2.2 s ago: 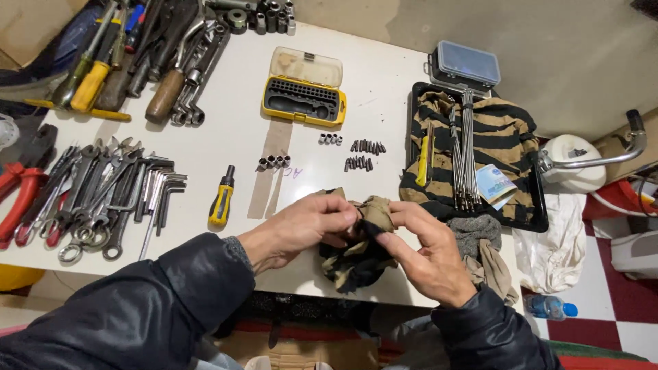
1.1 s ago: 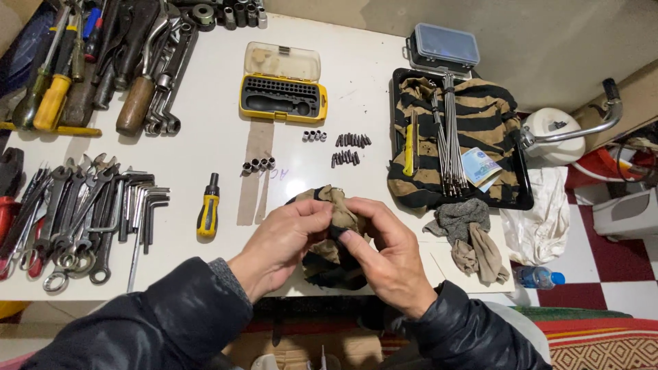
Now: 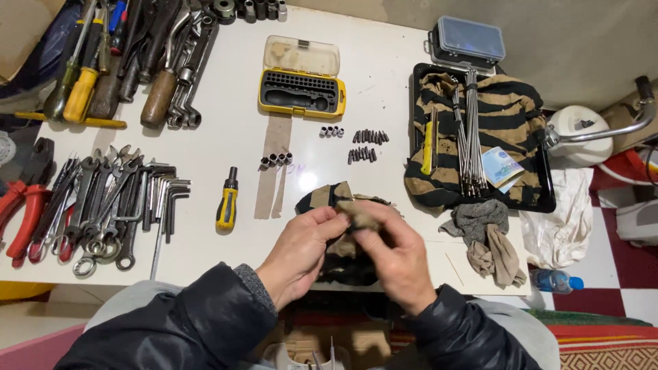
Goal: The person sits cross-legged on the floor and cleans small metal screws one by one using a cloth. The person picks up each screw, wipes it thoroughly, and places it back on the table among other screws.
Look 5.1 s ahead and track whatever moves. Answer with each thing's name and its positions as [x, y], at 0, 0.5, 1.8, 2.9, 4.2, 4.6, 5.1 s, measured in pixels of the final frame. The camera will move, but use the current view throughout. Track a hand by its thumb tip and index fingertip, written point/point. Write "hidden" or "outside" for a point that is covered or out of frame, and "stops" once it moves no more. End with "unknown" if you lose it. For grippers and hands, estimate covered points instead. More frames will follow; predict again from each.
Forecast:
small chrome socket: [347, 220] [359, 221] hidden hidden hidden [359, 213] hidden
left hand: [348, 219]/[343, 225] [357, 217]/[360, 219] [358, 226]/[353, 229] [364, 233]/[372, 226] [357, 220]/[369, 219] [357, 218]/[359, 211] [359, 222]/[368, 223]
right hand: [359, 229]/[350, 207] [375, 228]/[367, 215] [368, 218]/[364, 198] [378, 218]/[373, 199] [367, 226]/[362, 202] [388, 209]/[385, 192] [367, 223]/[360, 203]

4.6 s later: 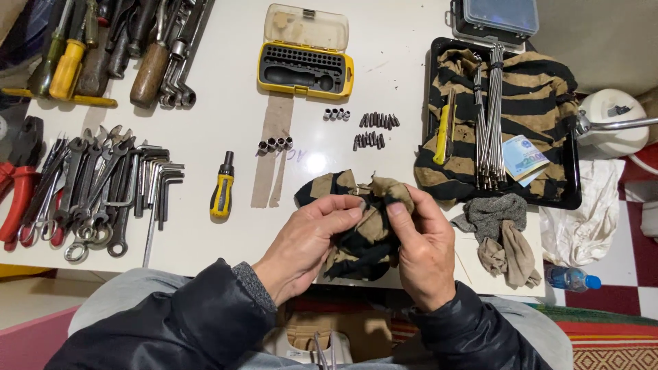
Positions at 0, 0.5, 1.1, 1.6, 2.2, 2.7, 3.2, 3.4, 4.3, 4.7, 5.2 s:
left hand: [359, 214]/[363, 205] [361, 218]/[371, 220] [367, 227]/[367, 222] [368, 227]/[367, 224] [367, 227]/[368, 224] [359, 227]/[356, 231] [358, 218]/[356, 223] [361, 225]/[357, 229] [364, 233]/[358, 239] [359, 219]/[357, 229] [364, 225]/[357, 233]
right hand: [394, 206]/[391, 186] [370, 221]/[363, 199] [379, 218]/[375, 200] [380, 216]/[371, 197] [382, 212]/[379, 199] [371, 219]/[376, 233] [371, 229]/[366, 214] [372, 222]/[361, 216] [372, 223]/[368, 216] [374, 234]/[367, 218] [374, 232]/[373, 215]

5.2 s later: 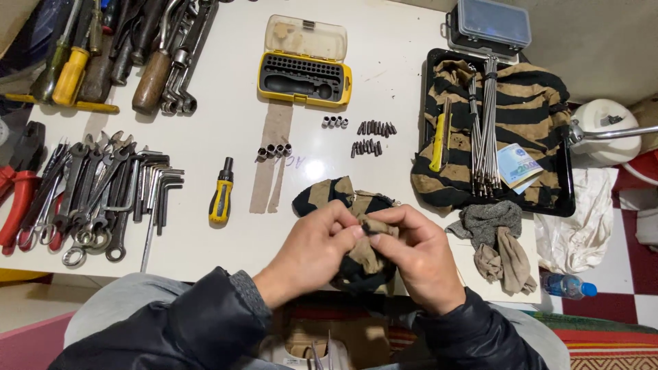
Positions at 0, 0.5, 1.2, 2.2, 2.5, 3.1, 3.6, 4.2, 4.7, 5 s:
small chrome socket: hidden hidden [357, 217] [366, 228] [359, 223] [363, 225] [363, 225] [360, 217] [358, 221] [365, 230]
left hand: [361, 230]/[354, 239] [361, 236]/[354, 240] [350, 216]/[356, 215] [359, 227]/[357, 233] [353, 213]/[352, 226] [358, 222]/[360, 228] [359, 223]/[363, 231] [358, 214]/[364, 226] [355, 215]/[367, 223] [364, 223]/[370, 236]
right hand: [371, 238]/[370, 221] [372, 228]/[372, 215] [373, 226]/[367, 212] [376, 229]/[369, 225] [381, 224]/[372, 215] [388, 217]/[389, 202] [383, 218]/[384, 203] [385, 224]/[383, 204] [388, 222]/[382, 206] [382, 218]/[380, 203]

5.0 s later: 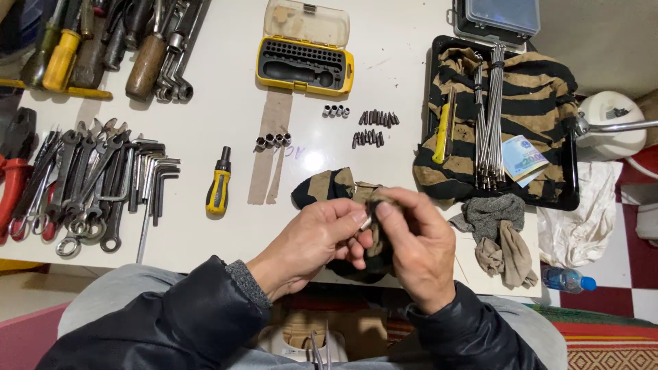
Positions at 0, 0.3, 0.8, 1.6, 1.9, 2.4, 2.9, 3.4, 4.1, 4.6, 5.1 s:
small chrome socket: [366, 222] [358, 209] hidden hidden hidden hidden hidden hidden [359, 219] [357, 219] [363, 220]
left hand: [365, 215]/[371, 229] [357, 205]/[368, 207] [356, 198]/[358, 201] [359, 219]/[362, 221] [355, 210]/[350, 236] [356, 216]/[355, 227] [356, 213]/[347, 233] [353, 201]/[347, 226] [358, 205]/[351, 229] [354, 208]/[356, 225] [354, 216]/[360, 221]
right hand: [384, 211]/[382, 195] [399, 203]/[400, 185] [367, 223]/[363, 205] [373, 223]/[374, 209] [369, 231]/[365, 221] [370, 224]/[372, 216] [365, 230]/[367, 218] [367, 227]/[363, 209] [370, 231]/[365, 216] stops

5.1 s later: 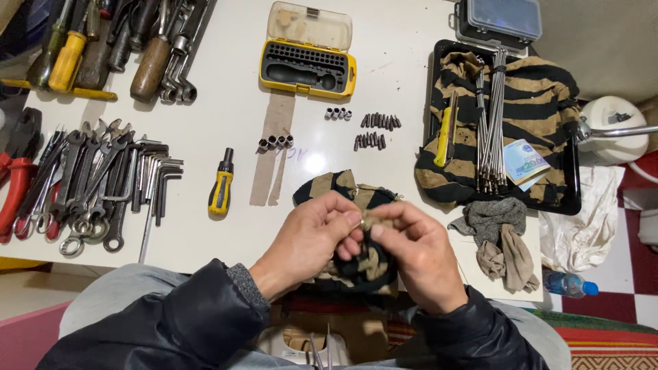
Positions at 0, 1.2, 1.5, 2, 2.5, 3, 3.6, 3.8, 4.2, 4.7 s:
black and tan striped rag: [362, 234] [368, 227] [365, 228] [361, 228] [361, 228] [366, 230] [366, 226] [356, 221] [352, 222] [350, 225]
left hand: [356, 218]/[361, 223] [363, 220]/[367, 225] [363, 214]/[359, 222] [359, 217]/[358, 225] [361, 217]/[360, 224] [364, 220]/[361, 226] [357, 210]/[371, 212] [361, 220]/[373, 228] [355, 220]/[363, 221] [352, 200]/[365, 209]
right hand: [372, 230]/[369, 218] [388, 210]/[387, 200] [381, 220]/[371, 201] [374, 227]/[364, 211] [375, 229]/[367, 213] [380, 212]/[370, 204] [390, 209]/[383, 194] [370, 224]/[363, 205] [365, 231]/[356, 216] [362, 229]/[356, 212]

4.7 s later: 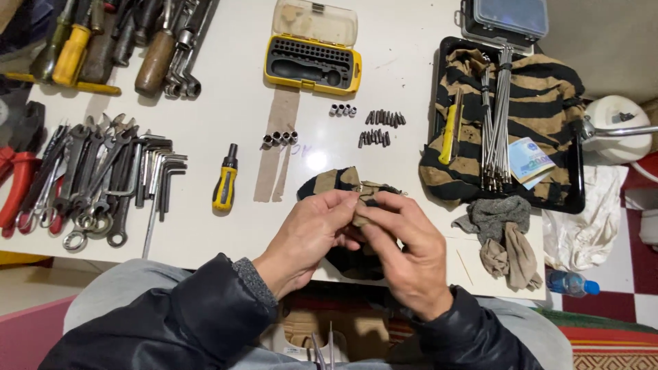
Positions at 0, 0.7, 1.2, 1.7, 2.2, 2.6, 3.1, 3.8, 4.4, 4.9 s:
black and tan striped rag: [356, 222] [365, 222] [369, 222] [370, 222] [371, 221] [370, 220] [365, 221] [372, 223] stops
left hand: [357, 197]/[370, 206] [366, 210]/[375, 213] [368, 211]/[375, 209] [369, 213]/[384, 208] [367, 213]/[380, 201] [364, 210]/[379, 198] [364, 217]/[379, 207] [366, 212]/[377, 203] [364, 204]/[372, 197] [368, 219]/[382, 213]
right hand: [367, 226]/[362, 209] [382, 210]/[376, 198] [389, 206]/[384, 189] [393, 204]/[388, 189] [390, 211]/[384, 193] [391, 202]/[385, 184] [379, 213]/[376, 203] [391, 208]/[389, 196] [382, 234]/[382, 216] [387, 221]/[385, 204]

